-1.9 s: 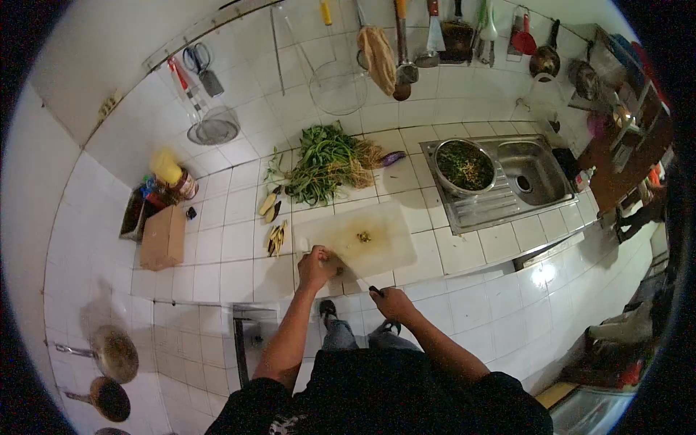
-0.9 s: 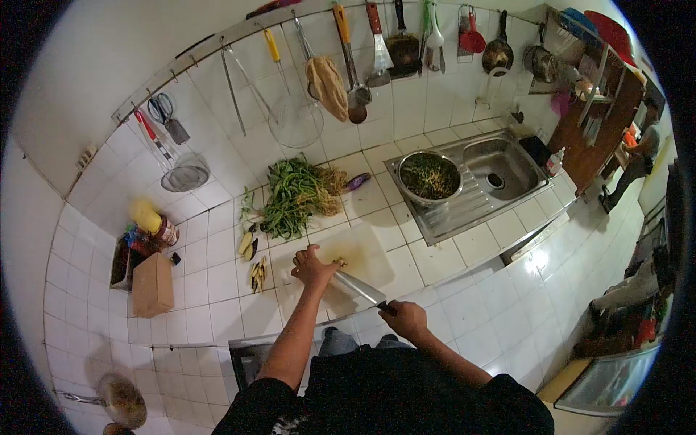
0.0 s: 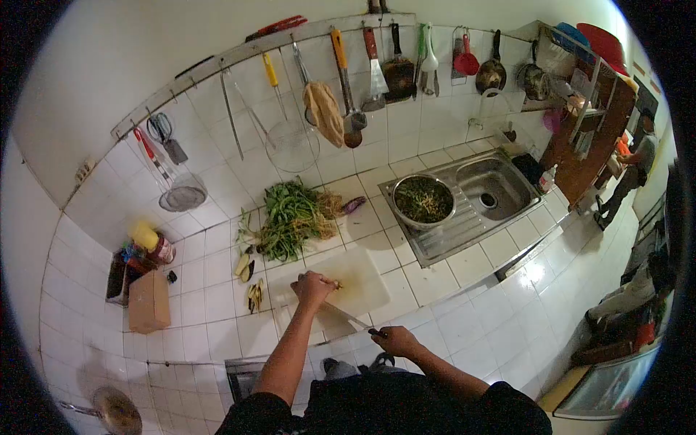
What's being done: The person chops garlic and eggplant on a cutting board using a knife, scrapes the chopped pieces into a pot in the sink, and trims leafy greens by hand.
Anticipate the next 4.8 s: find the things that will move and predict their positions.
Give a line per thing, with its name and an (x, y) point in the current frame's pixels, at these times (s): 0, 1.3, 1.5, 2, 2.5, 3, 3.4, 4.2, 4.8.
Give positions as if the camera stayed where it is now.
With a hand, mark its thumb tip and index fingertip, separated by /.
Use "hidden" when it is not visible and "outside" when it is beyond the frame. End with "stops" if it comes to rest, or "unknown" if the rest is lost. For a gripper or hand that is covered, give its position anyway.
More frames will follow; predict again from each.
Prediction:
kitchen knife with black handle: (352, 320) (321, 315) (317, 314) (320, 305) (318, 302) (334, 306) (331, 316) (327, 314) (324, 305)
eggplant strips: hidden (251, 294) (249, 293) (248, 309) (236, 305) (299, 303) (306, 299) stops
left hand: (334, 283)/(329, 282) (259, 298)/(249, 288) (254, 294)/(244, 286) (249, 313)/(246, 310) (237, 306)/(235, 306) (299, 308)/(295, 301) (306, 304)/(303, 295) stops
right hand: (372, 338)/(383, 338) (330, 333)/(337, 338) (326, 331)/(334, 335) (330, 325)/(335, 333) (326, 318)/(332, 323) (338, 320)/(344, 327) (337, 331)/(346, 337) (336, 329)/(346, 333) (334, 322)/(344, 329)

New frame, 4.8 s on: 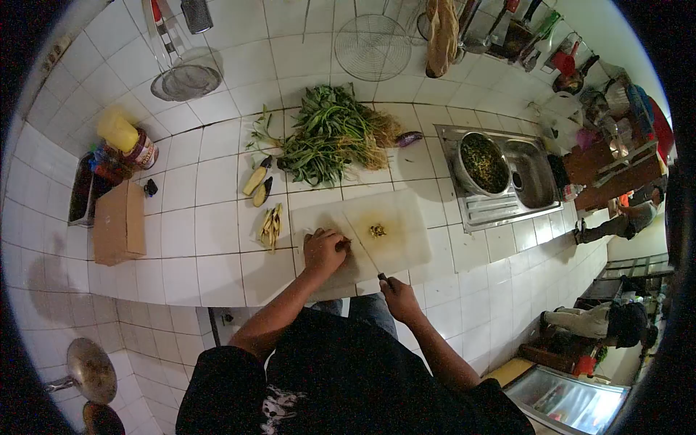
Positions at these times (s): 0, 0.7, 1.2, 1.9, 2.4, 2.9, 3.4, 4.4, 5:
kitchen knife with black handle: (368, 256) (367, 270) (369, 271) (369, 272) (365, 273) (369, 267) (361, 272) stops
left hand: (344, 247)/(342, 241) (343, 246)/(341, 241) (342, 248)/(339, 243) (339, 250)/(339, 244) (337, 251)/(336, 243) (338, 253)/(338, 246) (336, 254)/(334, 245) stops
right hand: (382, 281)/(386, 289) (379, 293)/(385, 298) (382, 294)/(386, 300) (380, 296)/(386, 300) (377, 297)/(382, 301) (382, 290)/(387, 294) (374, 295)/(380, 298) (372, 297)/(380, 301) (373, 301)/(379, 303)

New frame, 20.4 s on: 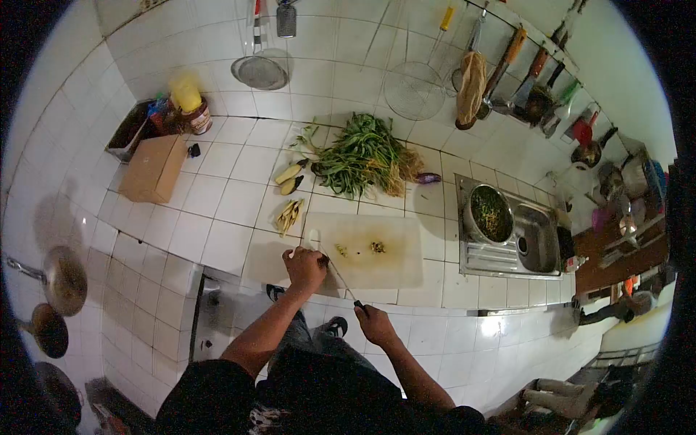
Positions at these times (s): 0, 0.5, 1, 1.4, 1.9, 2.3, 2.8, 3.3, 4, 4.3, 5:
kitchen knife with black handle: (345, 285) (343, 278) (360, 278) (348, 275) (356, 278) (359, 281) (350, 276) (378, 274) (380, 282) (377, 288) (383, 286)
eggplant strips: (324, 260) (323, 257) (340, 250) (350, 248) (350, 248) (350, 248) (350, 248) hidden hidden hidden hidden
left hand: (322, 265)/(321, 259) (322, 263)/(318, 258) (335, 251)/(334, 249) (323, 256)/(320, 253) (348, 259)/(339, 216) (354, 248)/(348, 213) (344, 231)/(342, 230) (348, 243)/(342, 231) (371, 240)/(368, 228) (354, 239)/(365, 234) (365, 244)/(372, 227)
right hand: (356, 308)/(362, 317) (353, 301)/(363, 309) (367, 302)/(373, 308) (355, 302)/(364, 306) (360, 307)/(371, 309) (362, 313)/(374, 318) (353, 299)/(361, 309) (378, 302)/(386, 310) (378, 316)/(385, 320) (378, 323)/(385, 325) (388, 321)/(395, 324)

